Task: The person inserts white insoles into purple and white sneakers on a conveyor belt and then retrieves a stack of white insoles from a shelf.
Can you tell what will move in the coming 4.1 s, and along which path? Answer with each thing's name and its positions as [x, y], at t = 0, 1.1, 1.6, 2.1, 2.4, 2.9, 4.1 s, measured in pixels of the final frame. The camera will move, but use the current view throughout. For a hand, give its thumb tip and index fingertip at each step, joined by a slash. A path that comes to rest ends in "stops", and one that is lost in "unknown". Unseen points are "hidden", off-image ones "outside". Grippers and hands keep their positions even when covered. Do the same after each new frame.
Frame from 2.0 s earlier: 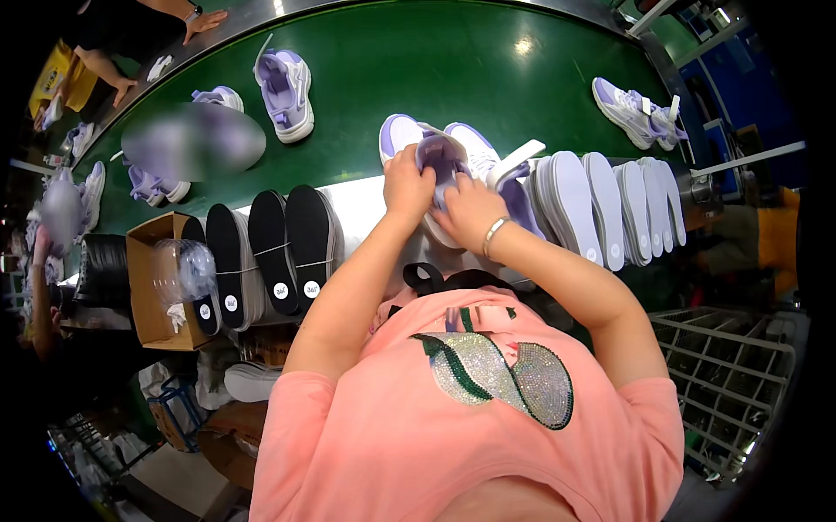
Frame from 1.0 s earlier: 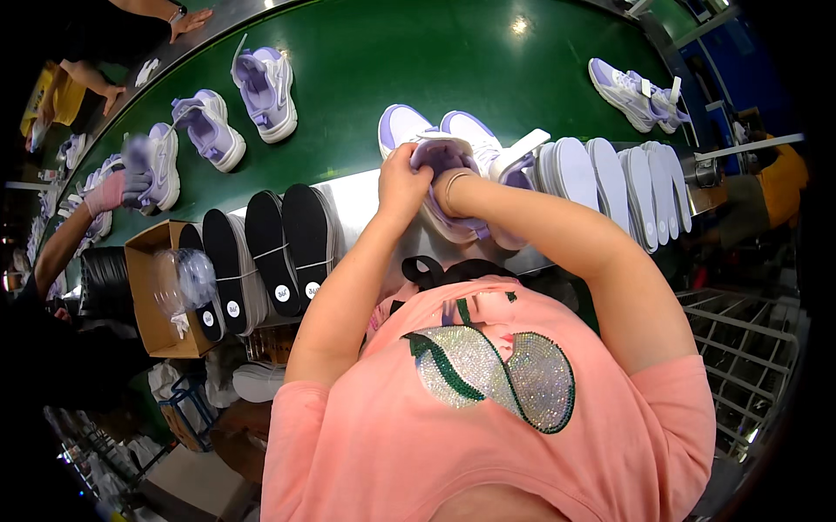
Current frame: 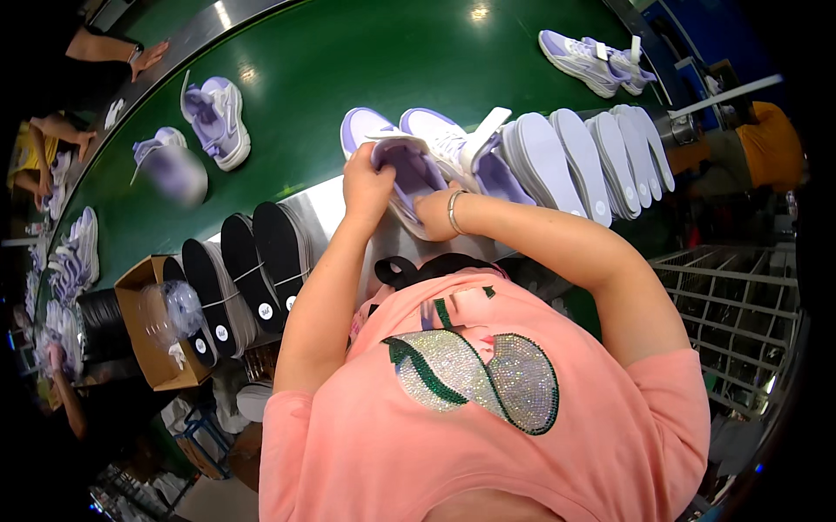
purple and white sneaker: [396, 170] [380, 156] stops
purple and white sneaker: [464, 157] [473, 176] [470, 174] [475, 174] [473, 174] [478, 173] [472, 168]
white insole: [415, 187] [394, 190] stops
white insole: [579, 159] [592, 145] [500, 183] [495, 178] [495, 177] [494, 175] hidden
left hand: [386, 166]/[383, 147] [473, 136]/[457, 133] [477, 147]/[463, 141] [480, 147]/[467, 142] [477, 146]/[465, 140] [478, 144]/[466, 140] [510, 150]/[479, 107]
right hand: [429, 230]/[425, 211] [595, 164]/[604, 168] [499, 201]/[505, 191] [505, 202]/[509, 201] [495, 200]/[496, 197] [507, 206]/[504, 202] [525, 163]/[523, 164]

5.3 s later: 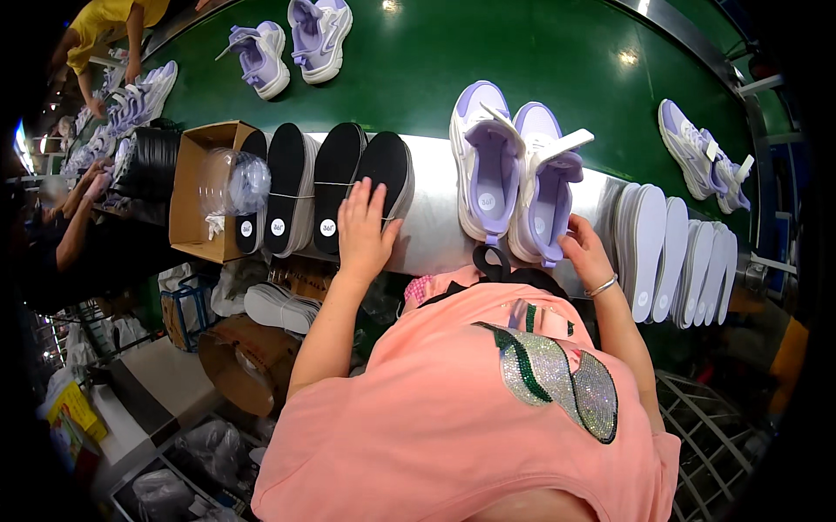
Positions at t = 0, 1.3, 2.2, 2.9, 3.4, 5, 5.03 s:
purple and white sneaker: [485, 159] [485, 159] [485, 159] [485, 159] [485, 159] [414, 19] [414, 17]
purple and white sneaker: [545, 183] [558, 162] [558, 162] [558, 162] [558, 162] [475, 35] [474, 32]
bundle of black insoles: [383, 185] [421, 199] [480, 204] [494, 184] [417, 192] [403, 193] [403, 193]
left hand: [394, 221]/[378, 187] [440, 251]/[449, 197] [458, 242]/[453, 231] [503, 251]/[455, 162] [396, 277]/[377, 178] [444, 44]/[418, 8] [445, 45]/[421, 11]
right hand: [559, 237]/[562, 218] [486, 195]/[486, 187] [497, 209]/[489, 178] [508, 194]/[496, 160] [615, 124]/[626, 91] [705, 212]/[713, 199] [705, 212]/[713, 201]

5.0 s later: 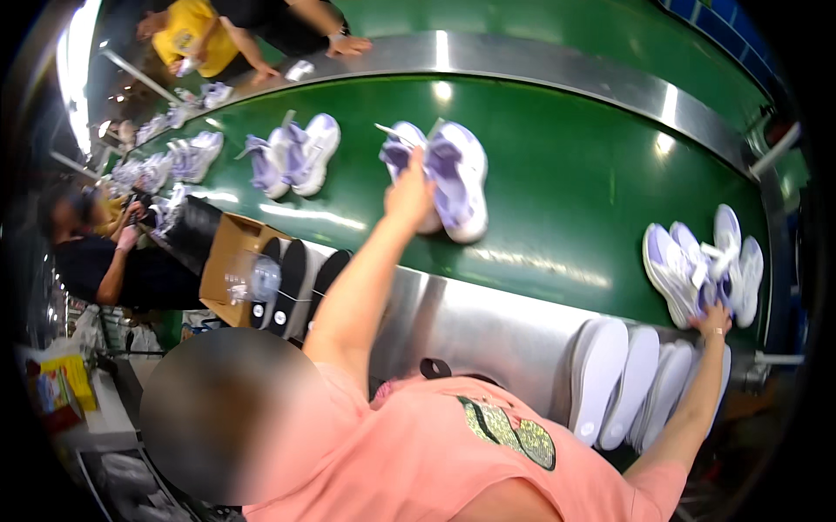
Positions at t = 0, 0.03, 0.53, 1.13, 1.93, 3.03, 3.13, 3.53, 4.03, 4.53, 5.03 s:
purple and white sneaker: [406, 163] [406, 162] [382, 198] stops
purple and white sneaker: [456, 180] [455, 177] [425, 196] stops
purple and white sneaker: [670, 271] [670, 271] [662, 225] [487, 302] [484, 317] [487, 319] [488, 319] [497, 319] [497, 323] [496, 322] [478, 319]
purple and white sneaker: [699, 268] [699, 268] [693, 236] [536, 319] [536, 338] stops
white insole: hidden hidden hidden [618, 399] [627, 373] [502, 336] [502, 333] [504, 336] [507, 339] [509, 342] [470, 346]
left hand: [431, 186]/[412, 150] [431, 188]/[414, 155] [469, 277]/[464, 254] [499, 340]/[484, 292] [500, 278]/[494, 287] [514, 287]/[505, 295] [513, 286]/[502, 297] [516, 281]/[509, 297] [518, 282]/[509, 297] [510, 298]/[516, 297] [481, 297]/[493, 283]
right hand: [693, 327]/[705, 311] [693, 327]/[705, 313] [675, 250]/[688, 264] [499, 375]/[518, 361] [611, 387]/[625, 384] [501, 364]/[502, 357] [502, 359]/[503, 353] [499, 360]/[502, 357] [503, 371]/[508, 365] [505, 388]/[505, 373] [537, 381]/[543, 369]

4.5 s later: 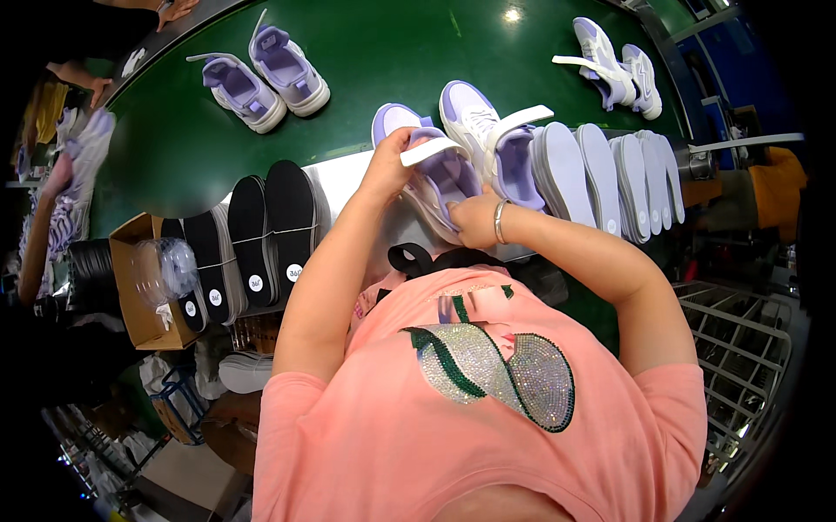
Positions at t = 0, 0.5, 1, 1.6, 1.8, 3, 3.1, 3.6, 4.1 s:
purple and white sneaker: [425, 172] [406, 173] [384, 160] stops
purple and white sneaker: [490, 144] [488, 151] [499, 161] [486, 167] [481, 170] [477, 172] [477, 171] [483, 174] [482, 183]
white insole: [448, 187] [415, 201] [396, 184] stops
white insole: hidden [602, 174] [602, 174] [600, 217] [539, 218] hidden hidden [502, 190] [494, 206]
left hand: [427, 139]/[432, 138] [398, 149]/[403, 132] [494, 157]/[484, 106] [494, 134]/[477, 130] [500, 144]/[482, 139] [490, 144]/[476, 141] [490, 144]/[476, 141] [489, 133]/[488, 153] [479, 129]/[484, 151]
right hand: [470, 233]/[461, 222] [502, 201]/[500, 188] [578, 179]/[588, 166] [592, 196]/[589, 210] [523, 206]/[530, 208] [492, 199]/[492, 197] [495, 203]/[496, 200] [504, 230]/[505, 218] [496, 164]/[494, 149]

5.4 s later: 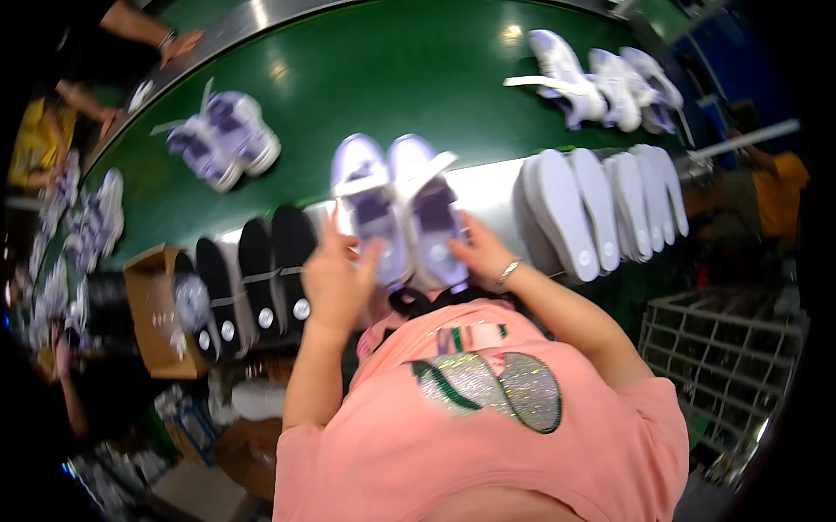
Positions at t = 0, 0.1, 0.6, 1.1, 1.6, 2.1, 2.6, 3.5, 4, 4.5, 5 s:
purple and white sneaker: [370, 209] [355, 197] [313, 99] [301, 111] stops
purple and white sneaker: [428, 209] [415, 214] [362, 106] [352, 105] stops
purple and white sneaker: [566, 78] [566, 78] [566, 78] [538, 70] [516, 92] [510, 89] [449, 144] [458, 192] [455, 200] stops
purple and white sneaker: [617, 89] [617, 89] [617, 89] [617, 89] [613, 51] [587, 35] [559, 93] [556, 217] stops
white insole: hidden hidden hidden hidden hidden hidden hidden [617, 209] [614, 203] [545, 228] [504, 223]
left hand: [362, 247]/[324, 207] [418, 243]/[385, 187] [336, 105]/[305, 70] [412, 228]/[404, 204] [417, 227]/[410, 204] [423, 222]/[416, 200] [458, 171]/[429, 141] [489, 214]/[485, 203] [468, 168]/[467, 168] stops
right hand: [449, 245]/[451, 216] [441, 250]/[442, 223] [555, 119]/[568, 103] [557, 92]/[564, 86] [602, 127]/[603, 118] [544, 128]/[545, 106] [495, 192]/[501, 170] [557, 221]/[562, 217] [583, 215]/[599, 206] [520, 251]/[519, 244] [529, 248]/[534, 239]

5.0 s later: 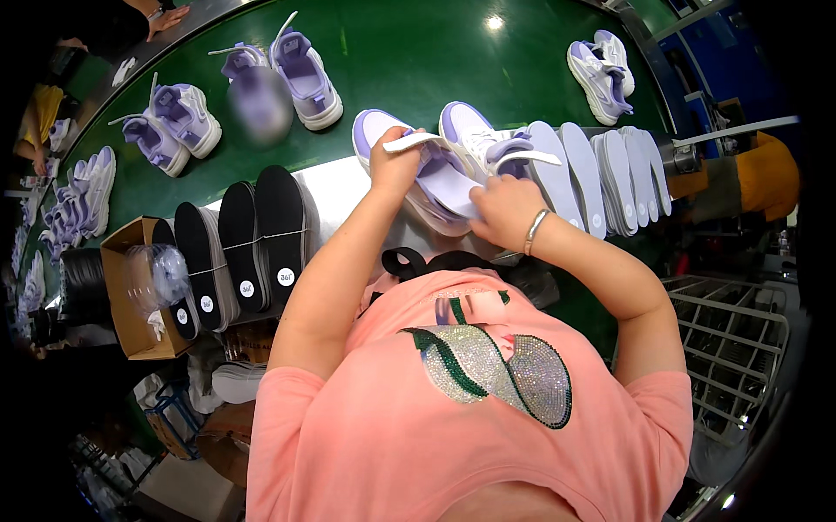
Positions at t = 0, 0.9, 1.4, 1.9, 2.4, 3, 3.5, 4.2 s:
purple and white sneaker: [413, 172] [419, 171] [422, 170] [390, 170] [433, 141] stops
purple and white sneaker: [485, 149] [485, 149] [485, 149] [499, 166] [490, 176] stops
white insole: [452, 191] [449, 186] [447, 183] [398, 192] [422, 174] stops
white insole: hidden hidden hidden [600, 166] [600, 166] [606, 205] [531, 198] hidden
left hand: [423, 132]/[417, 139] [428, 128]/[425, 137] [430, 128]/[426, 138] [377, 130]/[373, 121] [509, 156]/[502, 127] [493, 139]/[477, 138] [497, 148]/[481, 143] [502, 149]/[485, 142]
right hand: [480, 217]/[487, 208] [453, 202]/[449, 195] [472, 227]/[466, 214] [519, 222]/[522, 211] [570, 185]/[577, 177] [598, 191]/[596, 205] [548, 221]/[552, 212] [518, 206]/[516, 206]

